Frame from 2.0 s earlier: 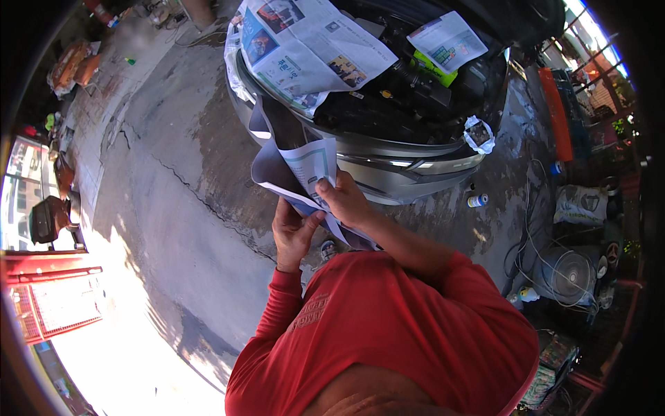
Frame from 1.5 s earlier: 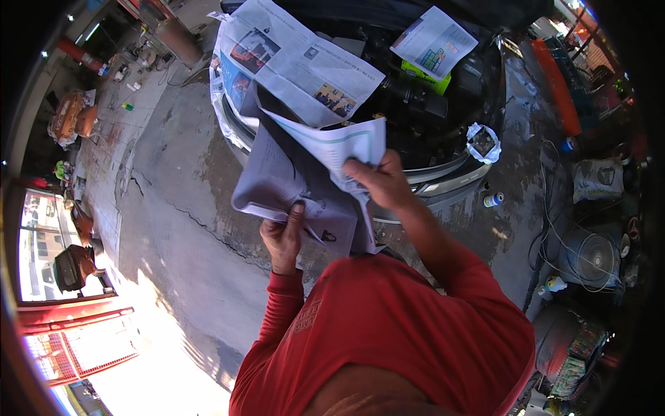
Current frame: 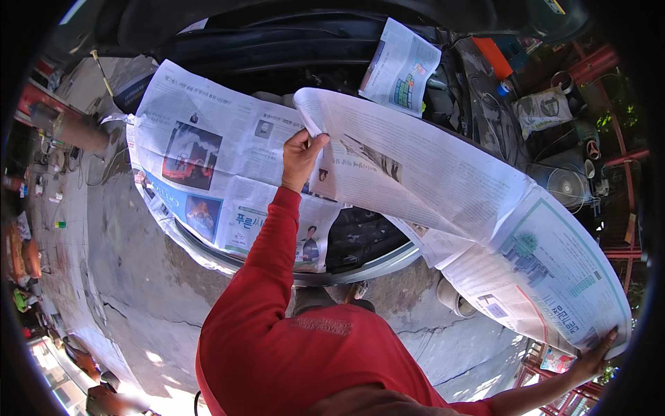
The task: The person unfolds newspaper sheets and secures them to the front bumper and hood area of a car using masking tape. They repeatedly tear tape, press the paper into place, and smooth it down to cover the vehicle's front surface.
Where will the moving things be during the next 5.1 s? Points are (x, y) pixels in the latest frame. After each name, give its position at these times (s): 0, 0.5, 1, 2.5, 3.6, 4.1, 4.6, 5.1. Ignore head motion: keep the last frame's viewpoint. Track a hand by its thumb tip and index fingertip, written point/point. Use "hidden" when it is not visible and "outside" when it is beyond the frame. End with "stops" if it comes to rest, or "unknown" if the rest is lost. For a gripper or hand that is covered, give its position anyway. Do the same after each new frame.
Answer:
newspaper sheet with navy and green ads: (530, 265) (575, 275) hidden (436, 328) (285, 388) (297, 347) (301, 360) (291, 363)
folded newspaper sheet with photos: (390, 161) (415, 164) (335, 124) (316, 105) stops
roll of masking tape: hidden hidden hidden (329, 326) (246, 365) (243, 357) (254, 366) (244, 366)
left hand: (330, 143)/(327, 134) (337, 132)/(336, 118) (269, 103)/(268, 105) (341, 338)/(338, 328) (253, 359)/(230, 333) (213, 343)/(219, 339) (241, 348)/(240, 344) (231, 349)/(228, 343)

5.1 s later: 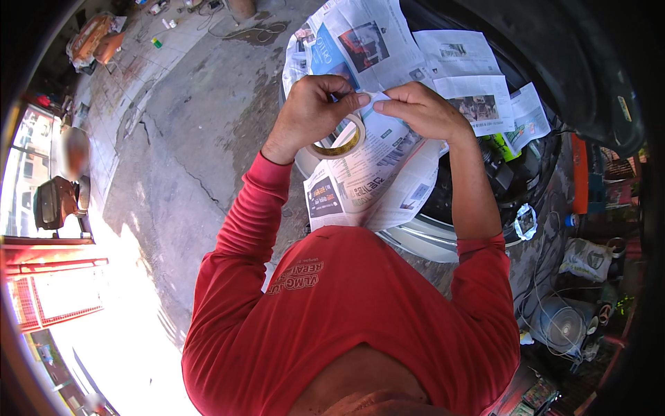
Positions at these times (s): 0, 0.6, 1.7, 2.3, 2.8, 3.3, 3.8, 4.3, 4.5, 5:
newspaper sheet with navy and green ads: (372, 172) (367, 179) (416, 159) (430, 156) (462, 171) (476, 180) (484, 180) (490, 179) stops
roll of masking tape: (337, 136) (335, 138) (379, 137) (376, 136) (338, 156) (358, 142) (353, 148) (337, 139) (339, 136) (327, 141)
left hand: (364, 100)/(355, 103) (359, 101)/(354, 100) (397, 123)/(410, 124) (405, 122)/(404, 121) (364, 147)/(383, 125) (389, 134)/(395, 133) (369, 141)/(384, 127) (362, 134)/(371, 134) (365, 130)/(371, 131) (353, 133)/(367, 125)
right hand: (377, 107)/(388, 118) (366, 108)/(379, 114) (565, 82)/(560, 88) (577, 95)/(568, 99) unknown

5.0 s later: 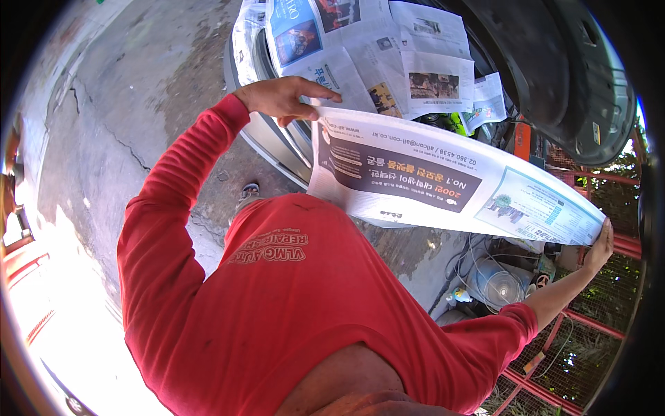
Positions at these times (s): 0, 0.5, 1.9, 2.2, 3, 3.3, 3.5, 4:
newspaper sheet with navy and green ads: (462, 179) (453, 177) (496, 287) (479, 278) (455, 149) (424, 106) (405, 117) (397, 150)
roll of masking tape: (286, 121) hidden hidden hidden (426, 75) (348, 77) (318, 99) hidden
left hand: (319, 113)/(335, 104) (306, 113)/(311, 114) (517, 287)/(515, 280) (499, 268)/(494, 264) (433, 51)/(437, 54) (354, 64)/(354, 62) (320, 77)/(322, 77) (299, 128)/(286, 129)
right hand: (609, 221)/(606, 215) (606, 230)/(604, 226) (540, 258)/(541, 253) (524, 245)/(526, 237) (430, 181)/(432, 167) (448, 171)/(445, 167) (435, 176)/(433, 176) (453, 184)/(454, 182)

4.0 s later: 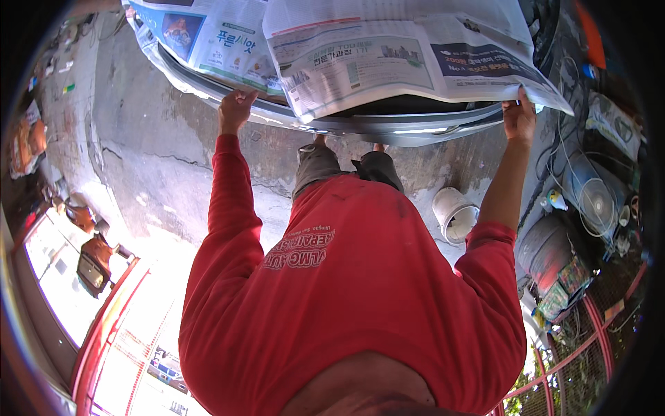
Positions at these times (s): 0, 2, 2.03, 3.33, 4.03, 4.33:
newspaper sheet with navy and green ads: (410, 52) (405, 52) (406, 51) (417, 40) stops
roll of masking tape: hidden hidden hidden (224, 87) (223, 93) (237, 96)
left hand: (257, 93)/(249, 100) (270, 103)/(263, 101) (270, 102)/(264, 100) (264, 76)/(259, 74) (261, 77)/(256, 72) (274, 82)/(267, 81)
right hand: (519, 92)/(521, 87) (523, 109)/(524, 107) (522, 111)/(524, 108) (523, 157)/(525, 156) (518, 149)/(519, 147) (518, 148)/(519, 146)

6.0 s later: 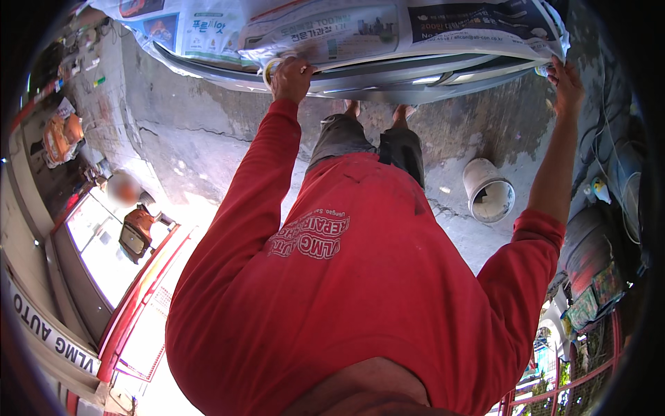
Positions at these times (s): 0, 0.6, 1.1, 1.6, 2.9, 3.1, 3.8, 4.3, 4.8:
newspaper sheet with navy and green ads: (400, 27) (398, 25) (398, 22) (389, 20) (373, 11) (376, 8) outside stops
roll of masking tape: (273, 73) (274, 73) (275, 70) (316, 61) (317, 60) (335, 55) (346, 49) (370, 41) (381, 38)
left hand: (314, 68)/(307, 68) (316, 68)/(307, 63) (315, 68)/(309, 64) (345, 69)/(349, 63) (357, 73)/(354, 61) (369, 74)/(370, 58) (379, 67)/(379, 54) (403, 61)/(406, 49) (420, 54)/(422, 45)
right hand: (554, 58)/(553, 57) (553, 55)/(555, 56) (542, 63)/(545, 64) (543, 52)/(544, 52) (534, 39)/(538, 41) (534, 38)/(539, 40) (536, 44)/(537, 46) (538, 48)/(539, 52) (535, 49)/(538, 52)

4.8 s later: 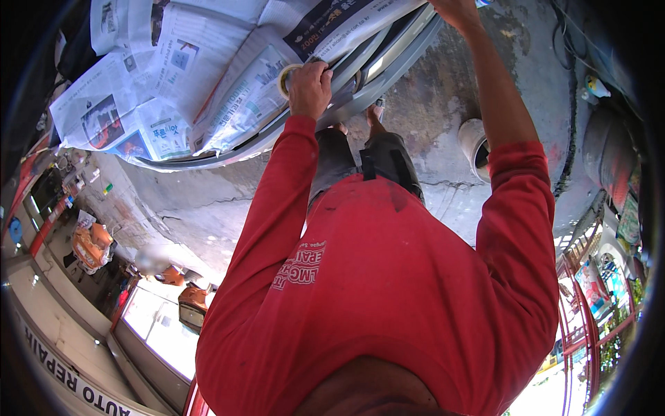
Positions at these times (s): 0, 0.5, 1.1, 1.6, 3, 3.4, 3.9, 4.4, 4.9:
newspaper sheet with navy and green ads: (265, 47) (260, 42) (264, 35) (267, 29) outside outside (267, 2) (263, 27) (263, 25)
roll of masking tape: (292, 80) (301, 72) (309, 72) (307, 73) hidden hidden hidden (311, 60) (312, 56)
left hand: (331, 73)/(329, 64) (340, 69)/(339, 60) (340, 69)/(348, 54) (334, 75)/(343, 58) outside unknown
right hand: outside outside outside outside (396, 1)/(401, 0) (400, 6)/(404, 3) (397, 2)/(400, 1) outside outside

